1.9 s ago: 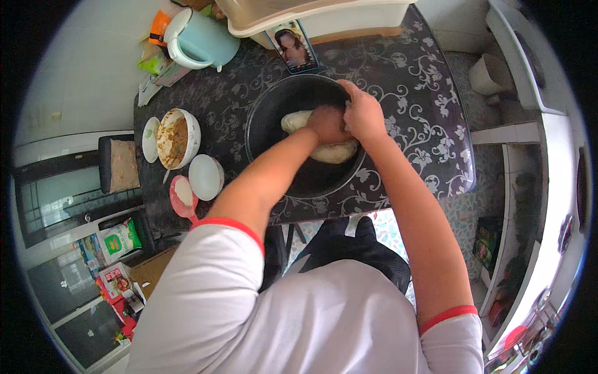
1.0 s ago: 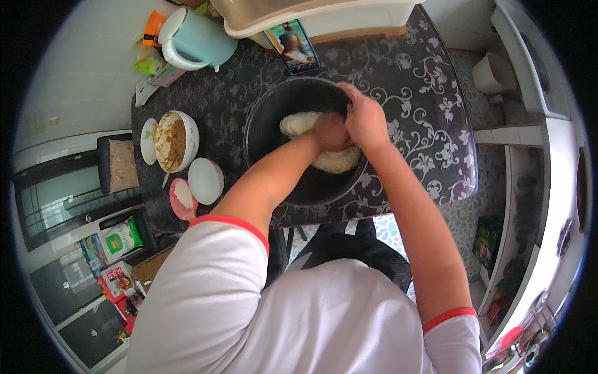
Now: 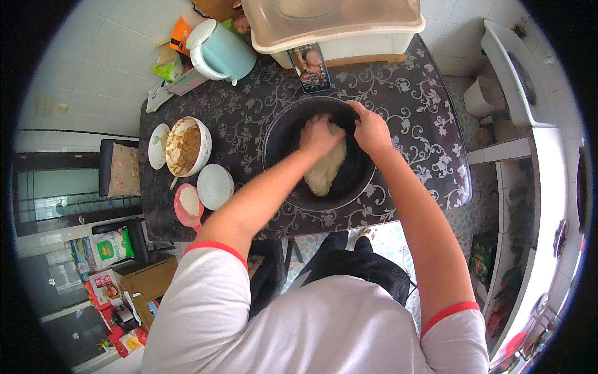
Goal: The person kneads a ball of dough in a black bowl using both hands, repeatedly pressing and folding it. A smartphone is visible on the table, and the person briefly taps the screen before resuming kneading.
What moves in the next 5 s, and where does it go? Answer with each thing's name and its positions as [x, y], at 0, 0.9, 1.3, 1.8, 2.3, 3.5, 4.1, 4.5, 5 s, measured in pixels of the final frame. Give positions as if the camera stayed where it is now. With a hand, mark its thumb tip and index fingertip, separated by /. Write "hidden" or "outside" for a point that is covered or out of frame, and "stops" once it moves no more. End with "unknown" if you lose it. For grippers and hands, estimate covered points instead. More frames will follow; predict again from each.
pale dough ball: [324, 165] [322, 165] [325, 171] [325, 164] [320, 168] [324, 173] [329, 178] [329, 190] [329, 171]
large black bowl: [320, 152] [317, 149] [317, 159] [317, 148] [316, 154] [319, 165] [329, 171] [327, 174] [325, 159]
left hand: [337, 134]/[327, 121] [336, 135]/[324, 130] [345, 139]/[337, 130] [344, 135]/[334, 129] [353, 157]/[344, 145] [339, 141]/[335, 137] [349, 153]/[344, 151] [355, 170]/[349, 159] [354, 136]/[346, 135]
right hand: [357, 122]/[347, 103] [358, 118]/[347, 98] [354, 128]/[345, 108] [357, 121]/[348, 101] [356, 125]/[347, 105] [352, 128]/[340, 110] [368, 139]/[351, 113] [362, 141]/[344, 115] [363, 132]/[345, 103]

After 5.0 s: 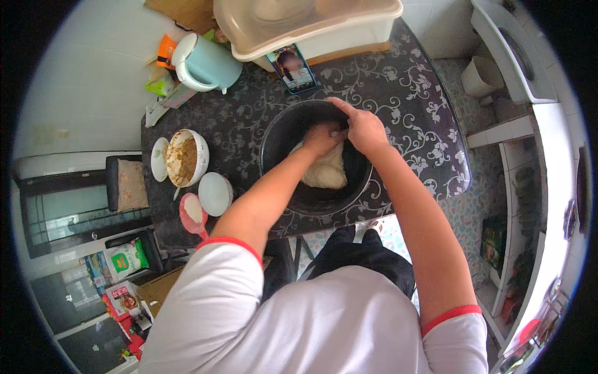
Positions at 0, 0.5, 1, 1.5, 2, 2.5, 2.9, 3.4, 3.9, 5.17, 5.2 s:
pale dough ball: [325, 167] [319, 182] [323, 161] [322, 179] [331, 168] [320, 173] [328, 174] [327, 168] [328, 167] [332, 156] [332, 156]
large black bowl: [317, 157] [316, 166] [313, 149] [318, 165] [320, 157] [315, 156] [317, 158] [318, 142] [316, 151] [313, 144] [314, 143]
left hand: [347, 131]/[340, 130] [345, 171]/[344, 157] [344, 128]/[337, 127] [353, 186]/[349, 168] [349, 142]/[343, 140] [346, 172]/[340, 159] [347, 155]/[342, 152] [352, 155]/[342, 150] [348, 149]/[349, 139] [337, 119]/[333, 121] [337, 117]/[332, 120]
right hand: [353, 127]/[332, 99] [352, 133]/[328, 108] [361, 131]/[348, 97] [356, 132]/[330, 104] [356, 133]/[333, 99] [355, 125]/[331, 97] [356, 134]/[334, 101] [361, 115]/[339, 85] [354, 127]/[335, 95] [360, 123]/[346, 94] [361, 122]/[347, 94]

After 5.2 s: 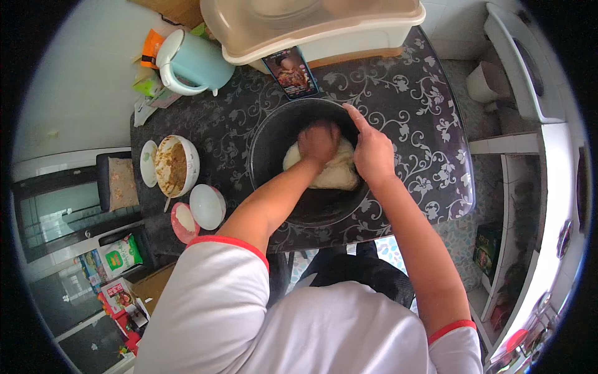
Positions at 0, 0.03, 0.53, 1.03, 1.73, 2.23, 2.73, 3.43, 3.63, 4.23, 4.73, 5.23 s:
pale dough ball: [329, 168] [329, 168] [327, 177] [325, 170] [297, 171] [318, 162] [323, 164] [321, 192] [331, 195] [328, 202] [332, 198] [329, 187]
large black bowl: [310, 162] [311, 161] [309, 157] [308, 160] [306, 159] [308, 156] [314, 161] [318, 184] [316, 192] [317, 181] [316, 188] [315, 176]
left hand: [336, 129]/[331, 130] [336, 126]/[330, 128] [339, 154]/[329, 151] [336, 138]/[332, 136] [350, 181]/[346, 168] [355, 151]/[347, 146] [312, 129]/[299, 127] [358, 187]/[353, 174] [358, 176]/[356, 168] [354, 182]/[346, 169] [356, 176]/[351, 166] [352, 166]/[345, 160]
right hand: [362, 139]/[348, 106] [364, 138]/[349, 106] [359, 129]/[346, 99] [360, 140]/[346, 104] [356, 129]/[341, 100] [361, 129]/[347, 97] [363, 185]/[379, 153] [370, 162]/[363, 130] [369, 172]/[361, 142] [367, 159]/[357, 129] [365, 167]/[356, 135] [366, 155]/[357, 124]

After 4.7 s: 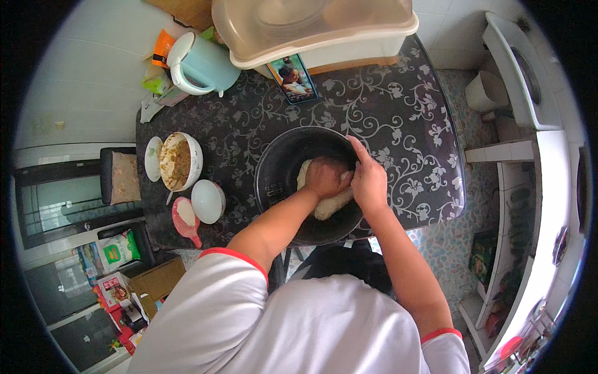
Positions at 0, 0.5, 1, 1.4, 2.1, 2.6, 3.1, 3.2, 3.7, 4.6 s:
pale dough ball: [327, 196] [324, 187] [314, 190] [320, 178] [315, 189] [323, 172] [303, 174] [311, 178] [326, 171] [324, 189]
large black bowl: [311, 185] [311, 174] [304, 184] [304, 175] [302, 176] [303, 165] [300, 173] [303, 176] [306, 161] [303, 179]
left hand: [351, 177]/[346, 167] [347, 167]/[341, 161] [348, 187]/[346, 175] [347, 162]/[345, 151] [331, 178]/[327, 165] [340, 146]/[338, 136] [340, 197]/[335, 184] [345, 192]/[342, 181] [351, 151]/[350, 139] [333, 153]/[327, 153]
right hand: [358, 167]/[351, 136] [360, 156]/[352, 126] [349, 162]/[340, 134] [351, 157]/[343, 127] [352, 156]/[342, 126] [354, 149]/[347, 120] [352, 158]/[346, 130] [353, 166]/[349, 137] [358, 157]/[360, 127] [356, 175]/[354, 141]

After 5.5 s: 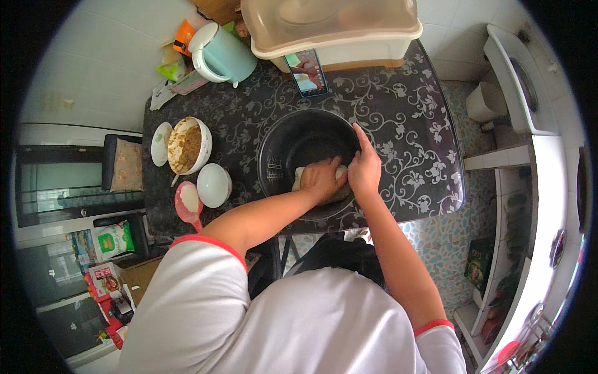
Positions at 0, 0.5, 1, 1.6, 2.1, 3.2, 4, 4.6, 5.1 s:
pale dough ball: [322, 184] [330, 175] [322, 180] [328, 176] [316, 168] [312, 156] [324, 152] [328, 174] [315, 177]
large black bowl: [311, 165] [313, 161] [313, 157] [313, 159] [316, 151] [315, 148] [320, 142] [324, 161] [317, 163]
left hand: [347, 173]/[338, 163] [347, 147]/[343, 146] [338, 188]/[333, 171] [351, 157]/[349, 152] [340, 177]/[337, 167] [346, 182]/[342, 171] [359, 149]/[357, 135] [348, 155]/[336, 136] [342, 187]/[337, 170]
right hand: [361, 155]/[357, 127] [362, 153]/[361, 124] [363, 149]/[357, 119] [363, 149]/[359, 120] [366, 143]/[362, 114] [364, 137]/[359, 109] [367, 140]/[368, 112] [370, 155]/[377, 133] [368, 148]/[361, 121]

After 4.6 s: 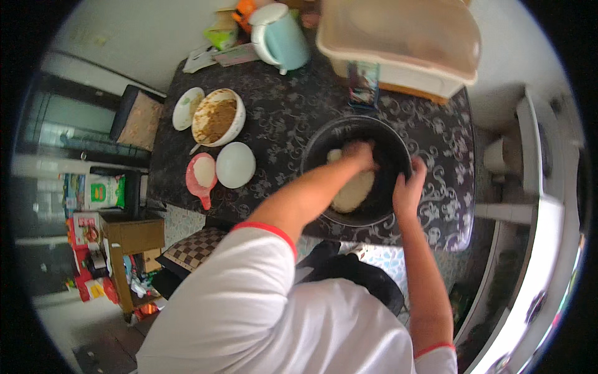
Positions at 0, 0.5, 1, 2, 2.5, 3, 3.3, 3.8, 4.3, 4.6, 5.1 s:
pale dough ball: [351, 184] [342, 185] [352, 182] [357, 179] [343, 168] [352, 171] [359, 169] [355, 176] [353, 188] [359, 184] [360, 190]
large black bowl: [356, 171] [352, 172] [356, 169] [359, 165] [359, 158] [362, 162] [364, 155] [365, 167] [363, 172] [365, 175] [370, 164]
left hand: [377, 171]/[369, 150] [365, 200]/[363, 184] [382, 168]/[374, 162] [388, 172]/[383, 169] [362, 199]/[364, 185] [381, 189]/[377, 183] [398, 152]/[395, 152] [382, 152]/[371, 141] [382, 182]/[380, 173] [392, 162]/[386, 158] [388, 184]/[383, 171]
right hand: [400, 178]/[413, 160] [402, 171]/[403, 144] [402, 173]/[405, 147] [405, 172]/[411, 145] [406, 168]/[412, 142] [406, 172]/[413, 148] [409, 170]/[419, 148] [397, 186]/[415, 176] [410, 171]/[413, 147] [410, 174]/[412, 152] [413, 168]/[418, 145]

